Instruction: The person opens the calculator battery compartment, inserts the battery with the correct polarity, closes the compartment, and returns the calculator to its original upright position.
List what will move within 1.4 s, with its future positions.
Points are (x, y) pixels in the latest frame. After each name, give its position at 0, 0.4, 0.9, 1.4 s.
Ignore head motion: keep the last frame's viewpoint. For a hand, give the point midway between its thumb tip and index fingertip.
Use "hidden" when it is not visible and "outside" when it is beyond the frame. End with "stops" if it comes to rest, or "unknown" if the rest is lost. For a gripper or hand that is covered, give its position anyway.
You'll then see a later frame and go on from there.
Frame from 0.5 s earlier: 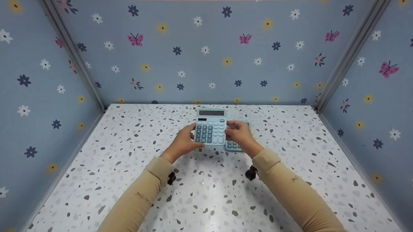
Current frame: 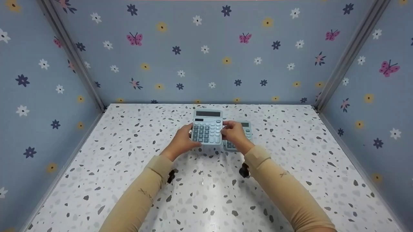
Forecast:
light blue calculator: (208, 127) (205, 129) (203, 132) (202, 135)
left hand: (193, 130) (190, 132) (189, 134) (190, 139)
right hand: (216, 124) (213, 127) (212, 129) (211, 132)

